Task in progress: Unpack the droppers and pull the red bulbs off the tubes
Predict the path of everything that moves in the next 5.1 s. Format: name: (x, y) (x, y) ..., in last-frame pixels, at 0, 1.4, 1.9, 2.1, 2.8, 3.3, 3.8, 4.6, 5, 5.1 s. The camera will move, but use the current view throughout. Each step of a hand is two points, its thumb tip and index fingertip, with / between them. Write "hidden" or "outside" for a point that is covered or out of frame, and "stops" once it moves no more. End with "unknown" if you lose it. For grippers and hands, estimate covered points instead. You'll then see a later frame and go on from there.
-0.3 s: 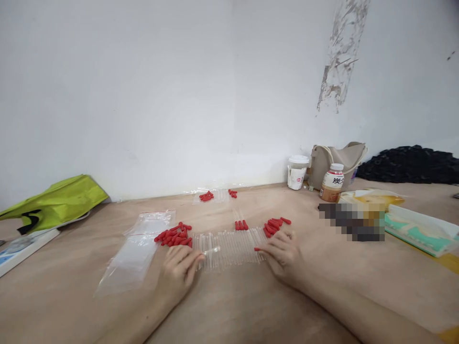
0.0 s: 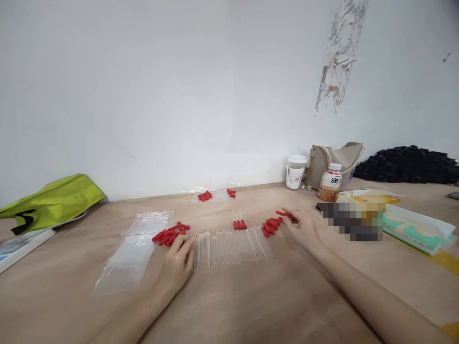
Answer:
clear glass dropper tube: (240, 212) (240, 212) (241, 215) (241, 214) (227, 265) (224, 271) (203, 246) (210, 252) hidden hidden
red rubber bulb: (243, 225) (243, 225) (245, 226) (245, 225) (243, 264) (237, 271) (263, 243) (293, 222) (282, 225) (281, 224)
left hand: (192, 245)/(200, 236) (201, 253)/(204, 244) (201, 253)/(200, 241) (197, 250)/(200, 241) (217, 270)/(223, 260) (219, 272)/(225, 271) (198, 254)/(207, 247) (209, 255)/(216, 246) (215, 261)/(220, 248) (215, 263)/(221, 249)
right hand: (282, 216)/(280, 210) (282, 215)/(279, 216) (244, 222)/(250, 223) (245, 220)/(250, 220) (247, 263)/(242, 258) (245, 268)/(243, 269) (267, 244)/(262, 242) (288, 224)/(290, 224) (282, 227)/(278, 223) (283, 228)/(278, 222)

